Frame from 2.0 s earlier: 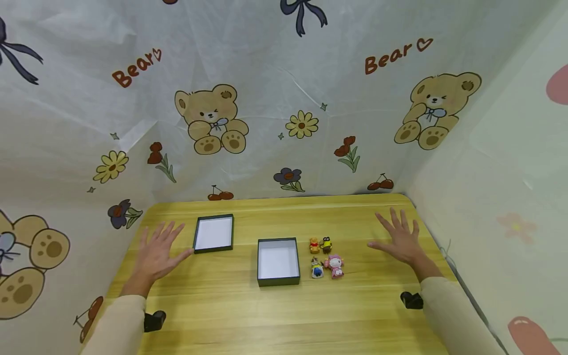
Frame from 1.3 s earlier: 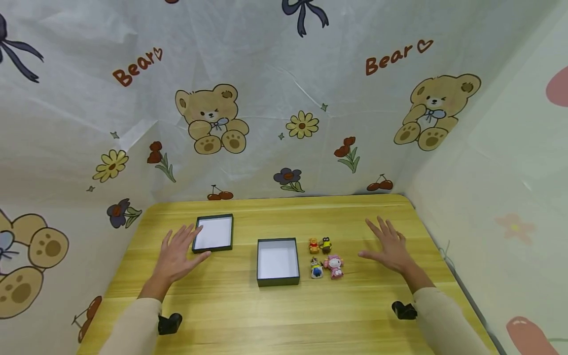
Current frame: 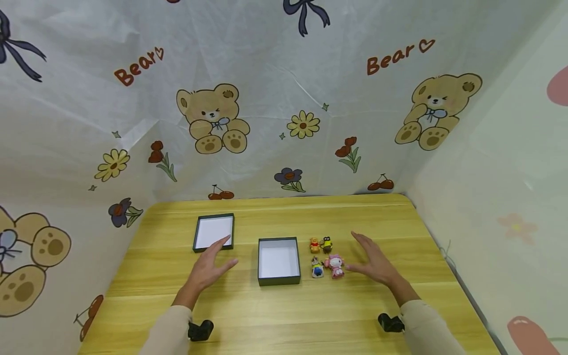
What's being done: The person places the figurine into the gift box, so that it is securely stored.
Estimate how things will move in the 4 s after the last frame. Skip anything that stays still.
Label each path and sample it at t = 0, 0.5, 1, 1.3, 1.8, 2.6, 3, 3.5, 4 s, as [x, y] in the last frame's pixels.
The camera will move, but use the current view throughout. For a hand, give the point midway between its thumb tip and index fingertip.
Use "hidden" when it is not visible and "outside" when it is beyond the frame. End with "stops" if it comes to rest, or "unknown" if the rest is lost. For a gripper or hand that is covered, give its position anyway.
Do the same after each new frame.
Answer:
left hand: [236, 249] [243, 250] [248, 254] [252, 255] [258, 256] [263, 257] stops
right hand: [353, 250] [349, 254] [344, 258] [342, 259] stops

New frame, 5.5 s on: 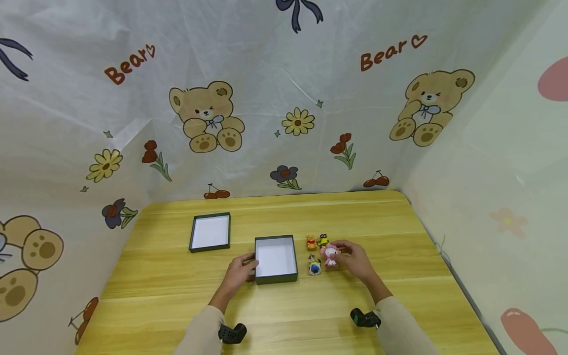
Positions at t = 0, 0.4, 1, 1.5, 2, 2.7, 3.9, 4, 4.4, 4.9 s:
pink and white figurine: [330, 254] [326, 249] [317, 245] [309, 242] [299, 240] [289, 242] [274, 250] [273, 251] [269, 255] [268, 257]
right hand: [334, 251] [331, 246] [321, 240] [314, 237] [303, 236] [292, 239] [277, 248] [276, 249] [272, 253] [272, 256]

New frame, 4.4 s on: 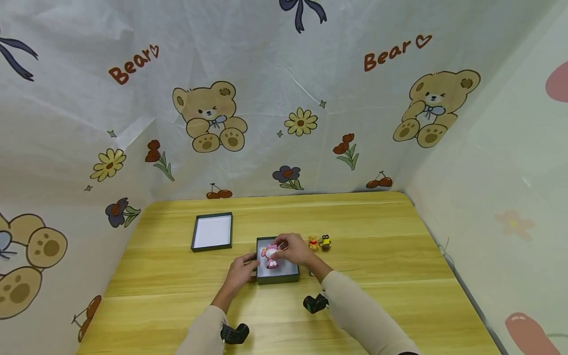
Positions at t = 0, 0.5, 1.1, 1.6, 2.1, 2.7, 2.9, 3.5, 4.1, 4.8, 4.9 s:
pink and white figurine: [271, 255] [270, 258] [267, 265] stops
right hand: [274, 253] [273, 257] [273, 260] [271, 265] [271, 266] [272, 267] [271, 267] [274, 251] [302, 243] [318, 260] [318, 261]

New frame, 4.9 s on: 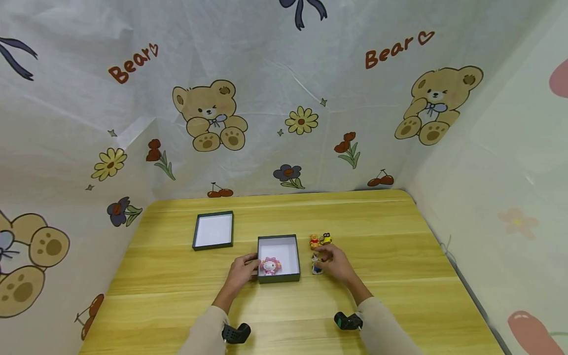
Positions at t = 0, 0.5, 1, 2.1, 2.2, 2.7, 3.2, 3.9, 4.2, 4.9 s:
white, yellow and blue figurine: [317, 264] [316, 264] [316, 264] [315, 259] [314, 257] [312, 250] [305, 246] [294, 250] [290, 253] [287, 261]
right hand: [319, 259] [318, 263] [319, 261] [319, 257] [318, 255] [316, 246] [310, 242] [296, 247] [292, 250] [286, 260]

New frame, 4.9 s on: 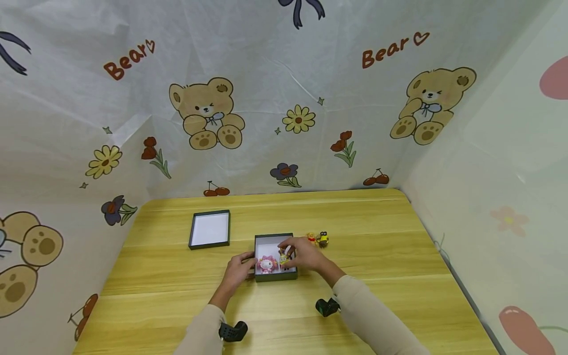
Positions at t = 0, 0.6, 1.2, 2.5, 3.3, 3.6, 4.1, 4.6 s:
right hand: [283, 259] [281, 264] [282, 264] [284, 266] [282, 259] [290, 248] [311, 231] [324, 231]

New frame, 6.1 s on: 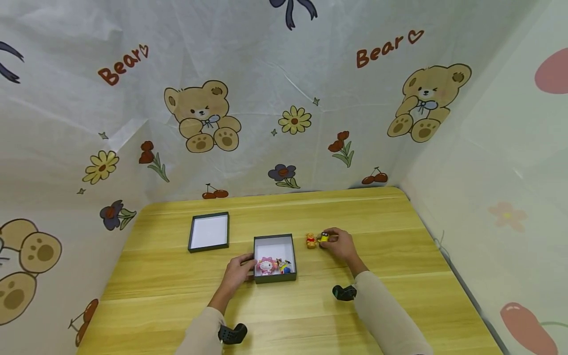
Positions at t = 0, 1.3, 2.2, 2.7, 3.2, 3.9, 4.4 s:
yellow and black big-eyed figurine: [324, 238] [310, 231] [288, 236] [281, 239] [280, 243] [276, 246] [280, 243]
right hand: [327, 239] [314, 231] [291, 237] [284, 241] [282, 244] [279, 248] [282, 245]

